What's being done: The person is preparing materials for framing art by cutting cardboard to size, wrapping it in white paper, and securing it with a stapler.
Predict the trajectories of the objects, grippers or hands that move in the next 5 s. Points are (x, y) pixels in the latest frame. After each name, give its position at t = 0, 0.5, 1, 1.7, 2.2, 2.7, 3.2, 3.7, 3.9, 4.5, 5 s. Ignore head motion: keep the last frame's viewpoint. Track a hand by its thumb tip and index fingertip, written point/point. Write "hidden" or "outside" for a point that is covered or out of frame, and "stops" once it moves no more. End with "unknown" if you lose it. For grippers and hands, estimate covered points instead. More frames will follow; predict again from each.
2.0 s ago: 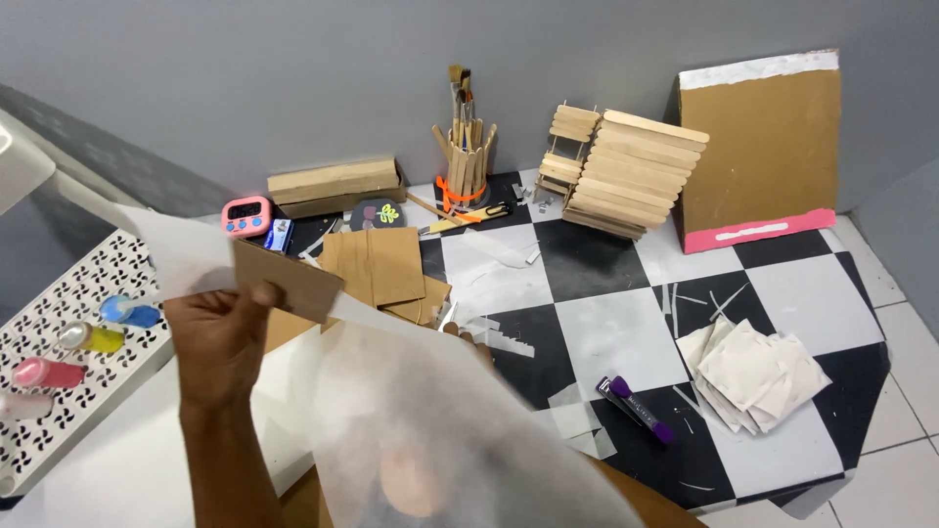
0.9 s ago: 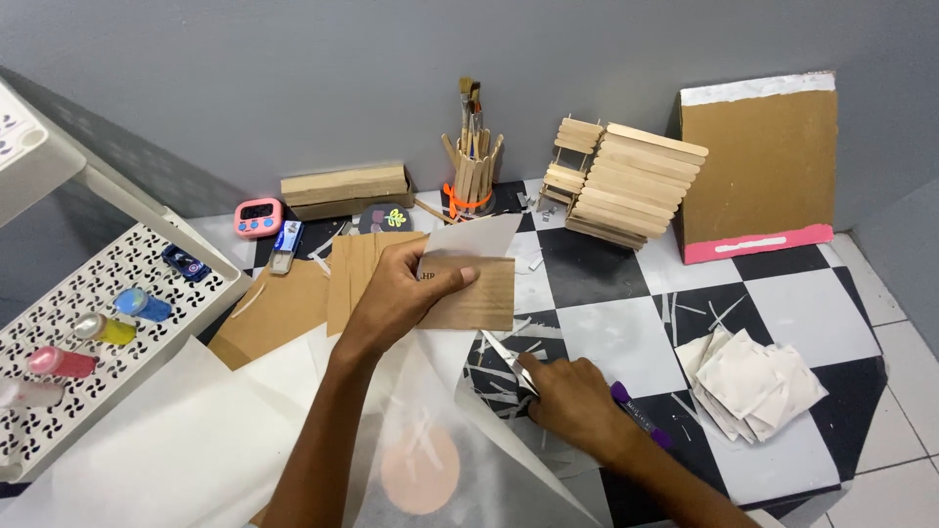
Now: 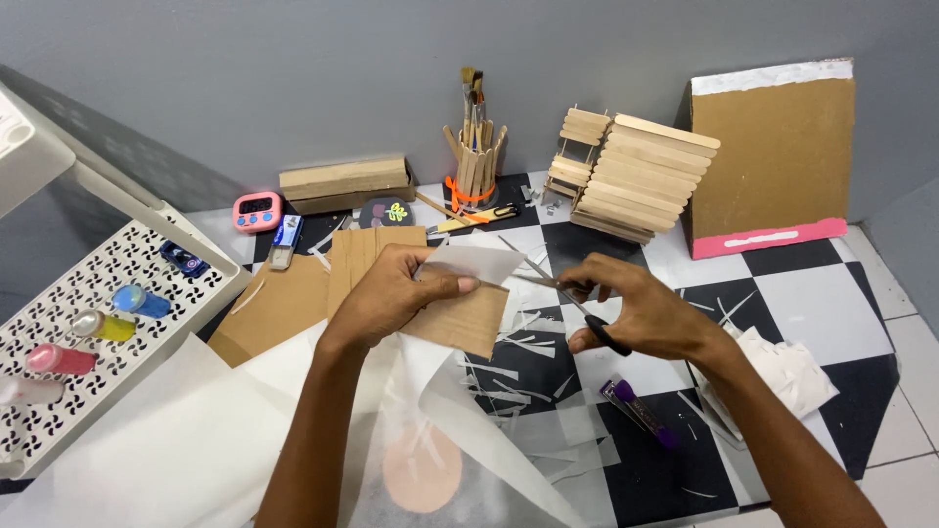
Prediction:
small cardboard square: (459, 314) (470, 328) (479, 336) (479, 338) (484, 341) (494, 350) (479, 284) (504, 255) (502, 256) (519, 249) (513, 251)
large translucent white paper sheet: (448, 433) (450, 436) (459, 439) (458, 441) (459, 443) (465, 443) (470, 422) (492, 403) stops
black-handled scissors: (569, 295) (576, 295) (591, 304) (588, 304) (589, 304) (585, 303) (603, 294) (553, 308) (579, 322) stops
left hand: (475, 286)/(478, 268) (487, 301)/(496, 278) (500, 314)/(508, 290) (498, 316)/(505, 297) (501, 323)/(510, 305) (514, 330)/(528, 311) (484, 263)/(479, 253) (490, 235)/(490, 221) (489, 232)/(493, 225) (500, 232)/(510, 235) (466, 212)/(521, 251)
right hand: (564, 351)/(554, 286) (580, 350)/(561, 290) (586, 359)/(570, 299) (581, 358)/(569, 306) (570, 363)/(559, 300) (565, 357)/(554, 296) (592, 320)/(587, 291) (570, 338)/(571, 316) (560, 316)/(554, 304) (552, 248)/(561, 218) (542, 222)/(540, 204)

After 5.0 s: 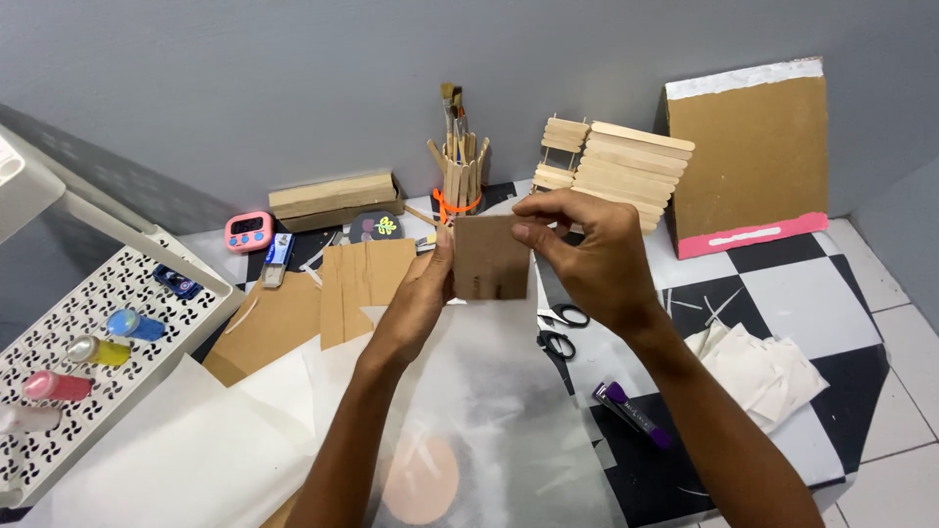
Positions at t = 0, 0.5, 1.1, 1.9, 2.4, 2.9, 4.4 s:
left hand: (443, 222)/(502, 257) (489, 262)/(505, 268) (496, 272)/(502, 269) (504, 276)/(510, 266) (507, 283)/(511, 268) (490, 277)/(494, 273) (480, 268)/(486, 266)
right hand: (517, 228)/(514, 211) (517, 233)/(520, 178) (517, 229)/(518, 208) (521, 233)/(521, 211) (517, 233)/(522, 213) (518, 233)/(520, 213) (534, 287)/(526, 280)

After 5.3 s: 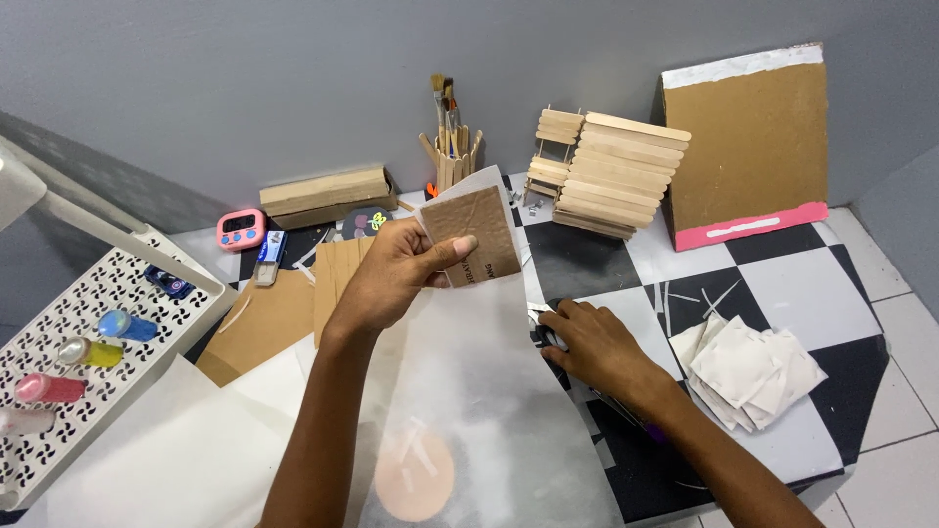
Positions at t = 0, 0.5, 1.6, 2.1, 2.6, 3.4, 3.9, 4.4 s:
small cardboard square: (472, 236) (478, 233) (475, 241) (472, 243) (478, 248) (487, 252) stops
black-handled scissors: (546, 323) (552, 325) (582, 331) (617, 303) (588, 298) (595, 299) (579, 300) (563, 300)
left hand: (462, 242)/(470, 232) (466, 242)/(472, 231) (466, 245)/(474, 234) (472, 250)/(432, 271) (479, 252)/(435, 277) (487, 256)/(435, 272) (489, 253)/(433, 266) (490, 248)/(445, 266)
right hand: (549, 351)/(543, 322) (560, 346)/(546, 310) (606, 349)/(584, 319) (646, 339)/(608, 294) (637, 308)/(586, 289) (636, 325)/(592, 299) (622, 329)/(580, 299) (606, 333)/(567, 299)

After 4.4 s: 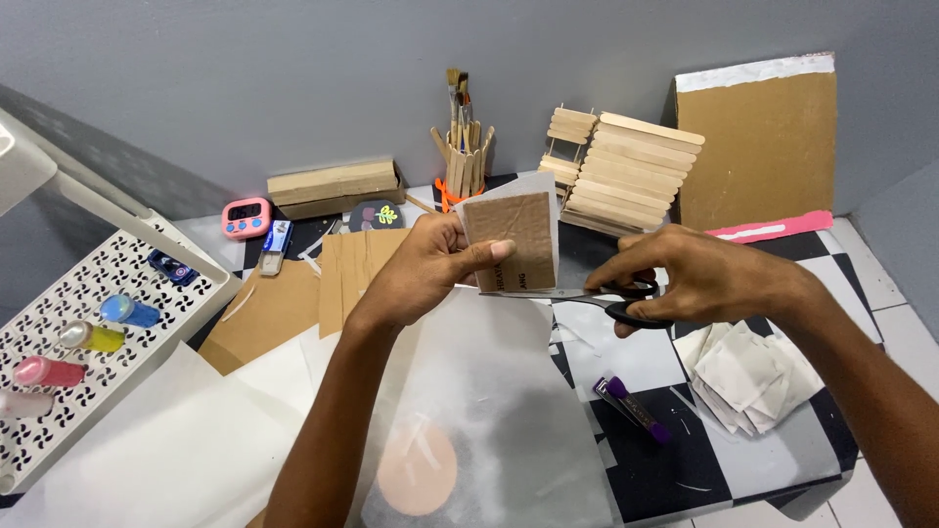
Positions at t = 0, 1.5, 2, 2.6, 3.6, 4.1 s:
small cardboard square: (509, 243) (490, 244) (461, 263) (487, 271) (488, 267) (499, 269)
purple stapler: (632, 409) (632, 409) (609, 431) (576, 380) (541, 333) (535, 342)
left hand: (508, 243)/(462, 260) (480, 250)/(487, 237) (461, 266)/(468, 265) (485, 277)/(490, 271) (489, 267)/(495, 266) (500, 270)/(507, 271)
right hand: (618, 331)/(580, 297) (609, 324)/(600, 311) (599, 409)/(623, 368) (574, 371)/(557, 343) (511, 339)/(536, 310) (543, 316)/(510, 323)

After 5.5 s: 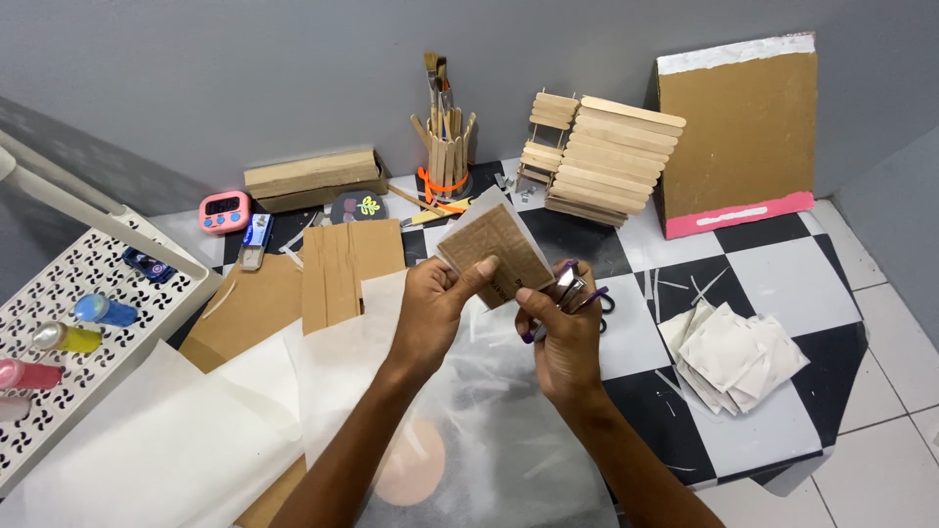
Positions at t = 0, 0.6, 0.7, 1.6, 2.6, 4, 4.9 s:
small cardboard square: (496, 254) (483, 253) (473, 254) (442, 259) (477, 270) (474, 313) (450, 273)
purple stapler: (558, 298) (519, 347) (510, 348) (552, 314) (531, 330) (537, 285) (517, 343)
left hand: (496, 260)/(504, 253) (434, 272)/(494, 278) (478, 287)/(484, 307) (442, 307)/(437, 290) (471, 310)/(472, 289) (455, 314)/(465, 310) (458, 316)/(454, 322)
right hand: (518, 288)/(556, 274) (504, 309)/(523, 318) (508, 305)/(510, 322) (528, 326)/(547, 312) (522, 315)/(507, 336) (510, 313)/(520, 284) (510, 311)/(490, 323)

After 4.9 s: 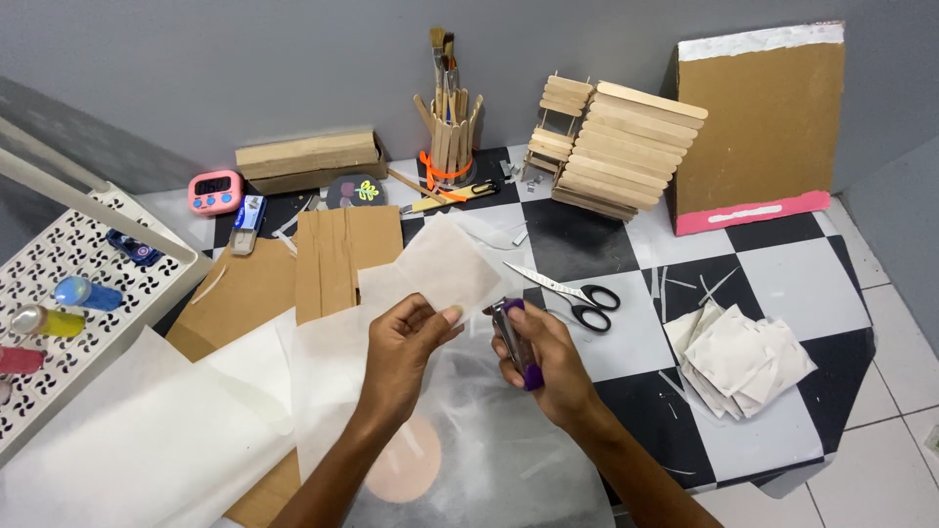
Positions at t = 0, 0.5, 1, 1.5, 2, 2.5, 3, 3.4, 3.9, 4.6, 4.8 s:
small cardboard square: (449, 267) (464, 257) (464, 255) (464, 255) (450, 250) (469, 260) (449, 271) (462, 277) (462, 274) (461, 274) (446, 292)
purple stapler: (518, 343) (509, 327) (505, 322) (503, 331) (493, 329) (523, 291) (548, 319) (516, 331) (504, 326) (505, 331) (547, 307)
left hand: (457, 312)/(452, 318) (462, 301)/(460, 304) (464, 297)/(464, 301) (462, 304)/(464, 291) (450, 289)/(449, 278) (483, 294)/(479, 288) (460, 290)/(457, 284) (464, 306)/(463, 297) (462, 298)/(464, 298) (468, 297)/(457, 288) (444, 307)/(437, 308)
right hand: (511, 309)/(490, 320) (493, 294)/(491, 313) (490, 293)/(492, 308) (481, 299)/(489, 321) (478, 292)/(469, 309) (485, 278)/(506, 262) (533, 322)/(538, 302) (515, 296)/(495, 321) (490, 289)/(493, 325) (489, 291)/(490, 324) (525, 281)/(518, 270)

